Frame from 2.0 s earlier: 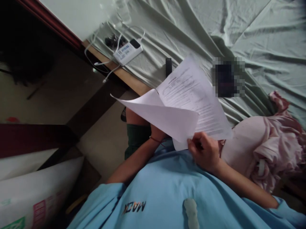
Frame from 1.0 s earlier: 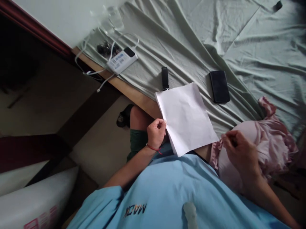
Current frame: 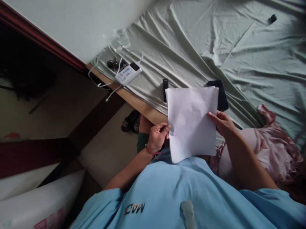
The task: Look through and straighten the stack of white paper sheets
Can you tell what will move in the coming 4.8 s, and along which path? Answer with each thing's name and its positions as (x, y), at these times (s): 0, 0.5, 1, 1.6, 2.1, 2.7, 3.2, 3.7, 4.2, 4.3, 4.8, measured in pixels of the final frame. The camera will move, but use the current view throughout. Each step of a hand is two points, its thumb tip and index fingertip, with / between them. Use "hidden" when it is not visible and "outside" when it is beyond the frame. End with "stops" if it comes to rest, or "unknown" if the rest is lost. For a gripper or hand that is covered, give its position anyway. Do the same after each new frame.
stack of white paper sheets: (192, 123) (188, 122) (187, 122) (186, 121) (194, 129) (192, 127) (189, 125) (188, 126) (187, 125) (188, 125) (190, 128)
left hand: (170, 125)/(170, 129) (162, 111)/(162, 111) (161, 111)/(161, 115) (158, 109)/(159, 118) (165, 115)/(165, 119) (164, 110)/(162, 110) (165, 106)/(165, 107) (166, 107)/(165, 107) (166, 106)/(166, 107) (166, 106)/(166, 107) (168, 107)/(169, 110)
right hand: (207, 113)/(205, 116) (202, 113)/(202, 117) (201, 106)/(199, 108) (197, 104)/(197, 110) (198, 110)/(201, 113) (199, 110)/(201, 111) (201, 109)/(201, 112) (177, 100)/(166, 90) (173, 101)/(161, 96) (174, 102)/(162, 94) (190, 98)/(185, 96)

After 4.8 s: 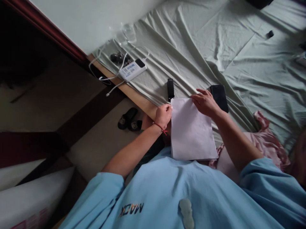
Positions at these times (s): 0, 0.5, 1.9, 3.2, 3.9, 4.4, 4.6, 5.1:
stack of white paper sheets: (193, 129) (190, 128) (189, 115) (185, 124) (184, 115) (184, 110) (180, 123) (179, 125)
right hand: (194, 100)/(190, 97) (198, 98)/(195, 100) (208, 111)/(206, 114) (203, 116)/(201, 119) (204, 113)/(202, 114) (203, 112)/(199, 112) (197, 120)/(194, 120) (197, 126)/(194, 126)

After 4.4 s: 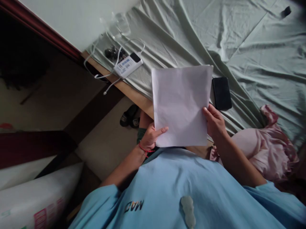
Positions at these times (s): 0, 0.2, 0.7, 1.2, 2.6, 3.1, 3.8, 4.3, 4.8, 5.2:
stack of white paper sheets: (181, 107) (178, 121) (178, 123) (180, 118) (189, 115) (193, 118) (190, 121) stops
left hand: (169, 129)/(169, 124) (169, 134)/(169, 131) (173, 143)/(172, 139) (171, 142)/(170, 135) (168, 112)/(171, 114) (172, 113)/(174, 110) (173, 115)/(175, 117) (172, 116)/(173, 118) stops
right hand: (202, 109)/(198, 109) (196, 118)/(193, 117) (196, 124)/(193, 123) (198, 122)/(195, 121) (209, 123)/(206, 124) (221, 95)/(218, 84) (197, 87)/(195, 91) (194, 87)/(193, 90) (192, 89)/(191, 91) (190, 86)/(187, 87)

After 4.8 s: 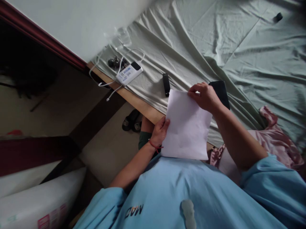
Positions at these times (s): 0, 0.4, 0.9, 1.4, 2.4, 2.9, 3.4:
stack of white paper sheets: (187, 125) (187, 125) (187, 126) (181, 121) (189, 122) (190, 124) (194, 123)
left hand: (170, 120)/(171, 122) (171, 121)/(172, 122) (173, 126)/(175, 123) (168, 127)/(171, 135) (168, 127)/(167, 133) (173, 126)/(171, 132) (175, 126)/(173, 132)
right hand: (190, 94)/(188, 95) (187, 91)/(184, 92) (186, 93)/(183, 95) (191, 98)/(186, 90) (207, 123)/(203, 127) (208, 124)/(210, 126) (211, 124)/(214, 127)

